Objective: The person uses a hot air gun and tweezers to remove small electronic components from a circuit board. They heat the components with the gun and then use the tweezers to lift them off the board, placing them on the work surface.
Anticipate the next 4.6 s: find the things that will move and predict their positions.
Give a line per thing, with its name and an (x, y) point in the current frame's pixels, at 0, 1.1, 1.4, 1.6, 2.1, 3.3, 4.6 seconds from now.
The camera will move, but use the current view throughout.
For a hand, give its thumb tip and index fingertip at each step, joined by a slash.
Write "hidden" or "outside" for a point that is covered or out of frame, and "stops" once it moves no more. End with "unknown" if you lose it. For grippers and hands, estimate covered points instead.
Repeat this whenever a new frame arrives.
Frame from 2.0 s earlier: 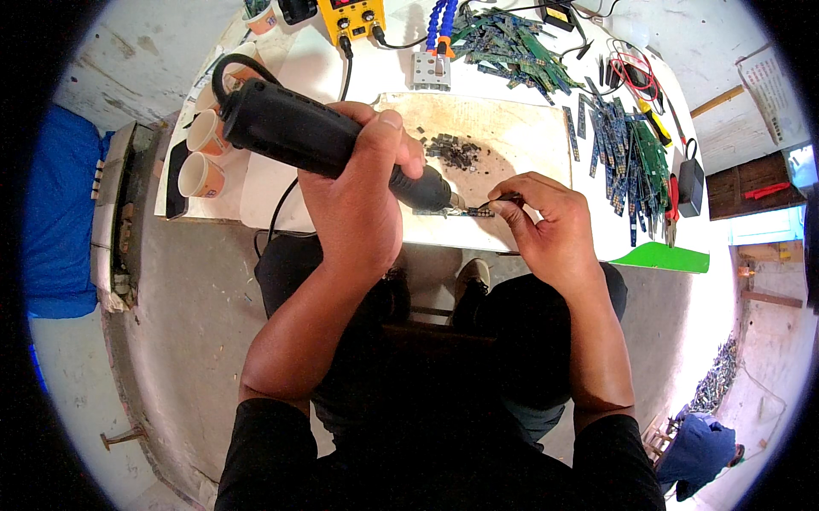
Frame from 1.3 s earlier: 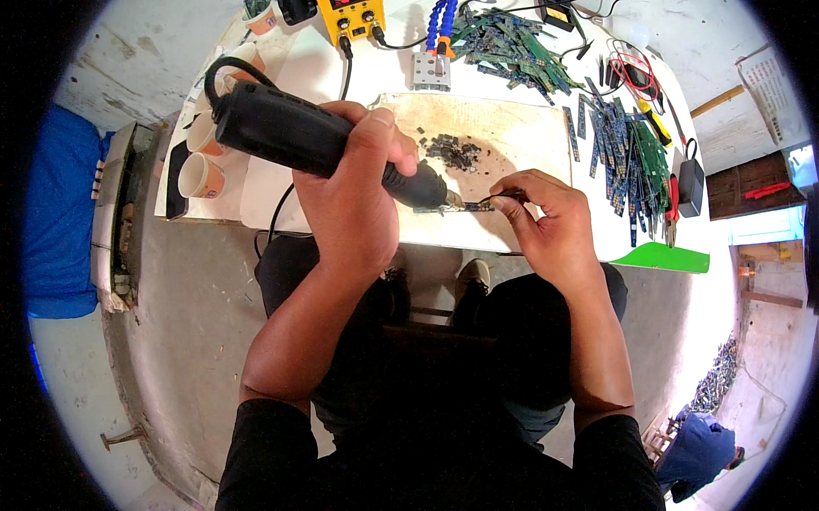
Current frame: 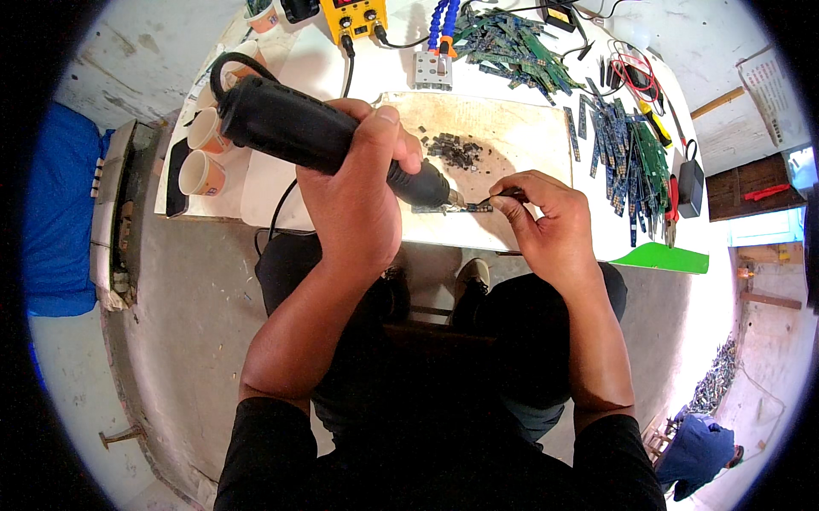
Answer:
left hand: (385, 112)/(377, 119) (393, 119)/(377, 122) (396, 121)/(380, 123) stops
right hand: (501, 202)/(502, 189) (515, 195)/(518, 185) (513, 199)/(515, 188) (513, 202)/(514, 190) stops

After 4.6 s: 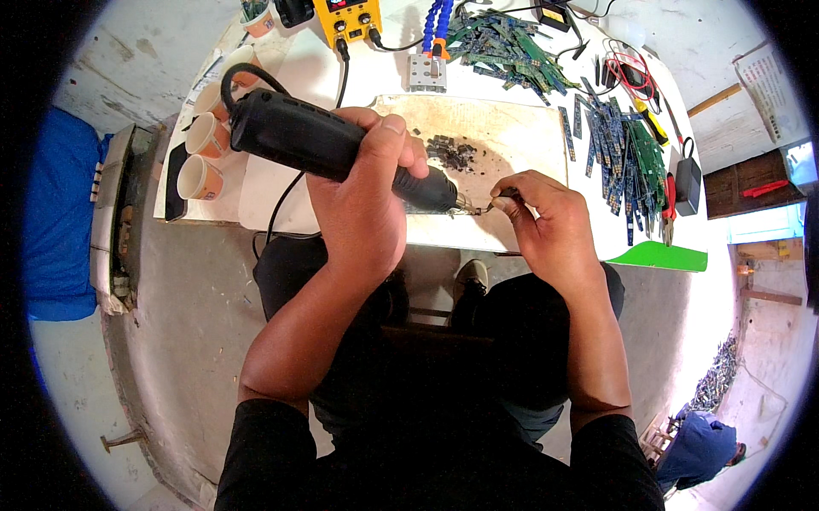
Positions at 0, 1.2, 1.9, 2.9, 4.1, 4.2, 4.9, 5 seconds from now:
left hand: (392, 124)/(383, 126) (388, 121)/(374, 120) (380, 120)/(367, 120) (382, 115)/(376, 117) stops
right hand: (510, 206)/(502, 190) (511, 205)/(504, 188) (511, 190)/(511, 180) (513, 184)/(514, 177) (507, 192)/(509, 181) stops

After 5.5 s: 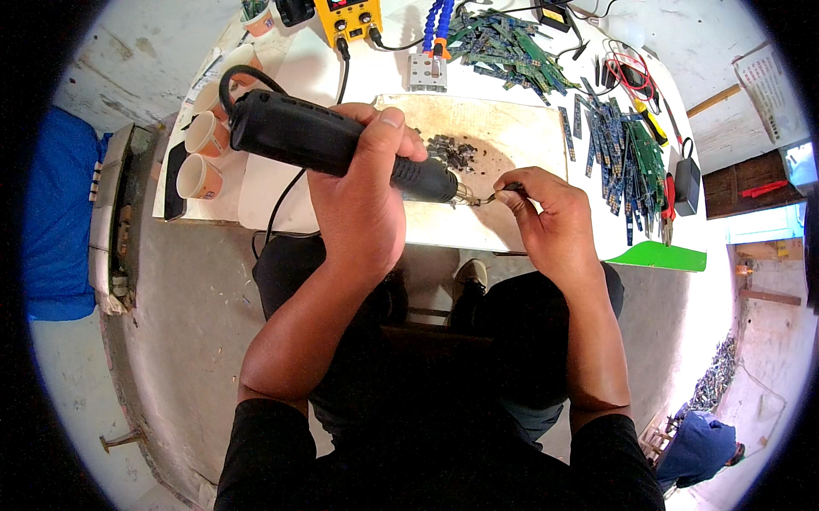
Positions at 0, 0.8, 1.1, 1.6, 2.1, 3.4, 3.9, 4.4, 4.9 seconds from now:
black hot air gun: (326, 142) (325, 141) (318, 141) (251, 142) (248, 140) (231, 137) (243, 130) (263, 114) (266, 114)
black tweezers: (504, 192) (503, 192) (509, 170) (479, 189) (470, 184) (543, 64) (494, 86) (679, 148) hidden
dark blue circuit board strip: (447, 202) (447, 202) (447, 202) (430, 198) (428, 198) (454, 104) (459, 84) (482, 73) (482, 73)
left hand: (391, 117)/(382, 118) (391, 119)/(380, 117) (380, 118)/(368, 115) (295, 104)/(283, 103) (291, 101)/(284, 103) (255, 93)/(249, 103) (264, 90)/(259, 101) (286, 76)/(281, 87) (299, 76)/(295, 86)
right hand: (511, 199)/(504, 183) (512, 201)/(504, 185) (514, 178)/(514, 167) (475, 199)/(476, 185) (466, 192)/(468, 183) (545, 64)/(544, 66) (493, 80)/(499, 79) (662, 149)/(661, 144) (667, 180)/(669, 191)

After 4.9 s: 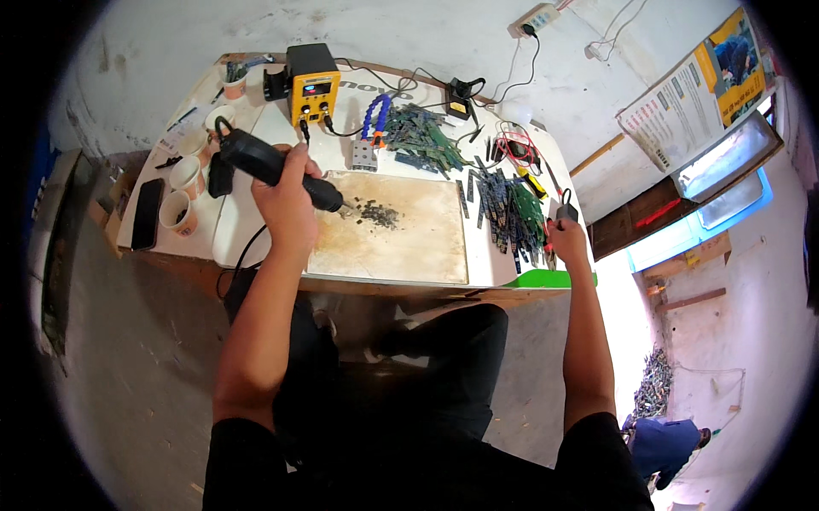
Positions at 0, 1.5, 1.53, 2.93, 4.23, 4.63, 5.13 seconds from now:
black hot air gun: (276, 167) (268, 171) (268, 170) (299, 187) (327, 161) (341, 155) (330, 158)
left hand: (306, 146)/(299, 152) (294, 149)/(286, 155) (294, 149)/(286, 155) (330, 171)/(324, 175) (374, 166)/(363, 165) (388, 166)/(375, 163) (380, 173)/(369, 169)
right hand: (552, 225)/(555, 233) (440, 264)/(438, 258) (438, 261)/(438, 256) (441, 277)/(429, 260) (497, 241)/(492, 234) stops

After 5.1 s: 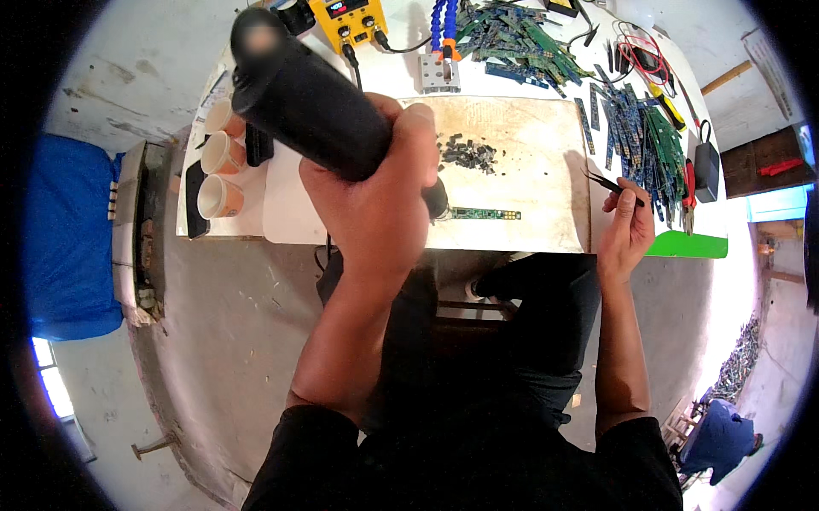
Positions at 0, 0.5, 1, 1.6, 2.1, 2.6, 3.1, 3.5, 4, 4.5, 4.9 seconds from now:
black hot air gun: (326, 118) (346, 113) (344, 107) (358, 109) (356, 110) (356, 110) (372, 112) (362, 112) (380, 109) (358, 110) (361, 109)
left hand: (422, 119)/(402, 116) (428, 118)/(413, 119) (426, 107)/(413, 122) (427, 111)/(423, 132) (426, 110)/(419, 134) (423, 111)/(417, 130) (438, 121)/(435, 146) (432, 117)/(425, 142) (445, 123)/(433, 123) (431, 115)/(423, 136) (430, 114)/(424, 127)
right hand: (626, 192)/(617, 181) (616, 188)/(616, 179) (616, 187)/(614, 180) (612, 187)/(611, 175) stops

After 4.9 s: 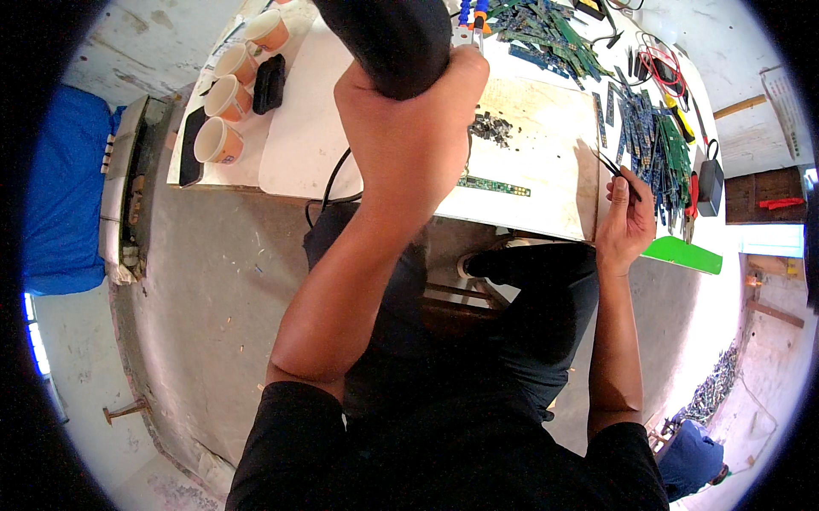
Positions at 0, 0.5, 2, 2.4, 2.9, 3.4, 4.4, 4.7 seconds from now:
black hot air gun: (398, 46) (389, 43) (373, 48) (376, 45) (377, 44) (378, 42) (370, 42) (370, 41)
black tweezers: (614, 171) (614, 171) (501, 171) (498, 172) (499, 171) (504, 180) stops
left hand: (467, 63)/(460, 73) (461, 66)/(454, 78) (440, 44)/(431, 49) (443, 50)/(436, 60) (444, 48)/(434, 58) (446, 51)/(436, 63) (442, 52)/(432, 72) (440, 51)/(432, 70)
right hand: (620, 180)/(621, 170) (619, 181)/(621, 169) (509, 174)/(510, 165) (506, 174)/(507, 167) (506, 172)/(509, 165) (511, 181)/(513, 173) (502, 186)/(504, 179) (503, 185)/(504, 178)

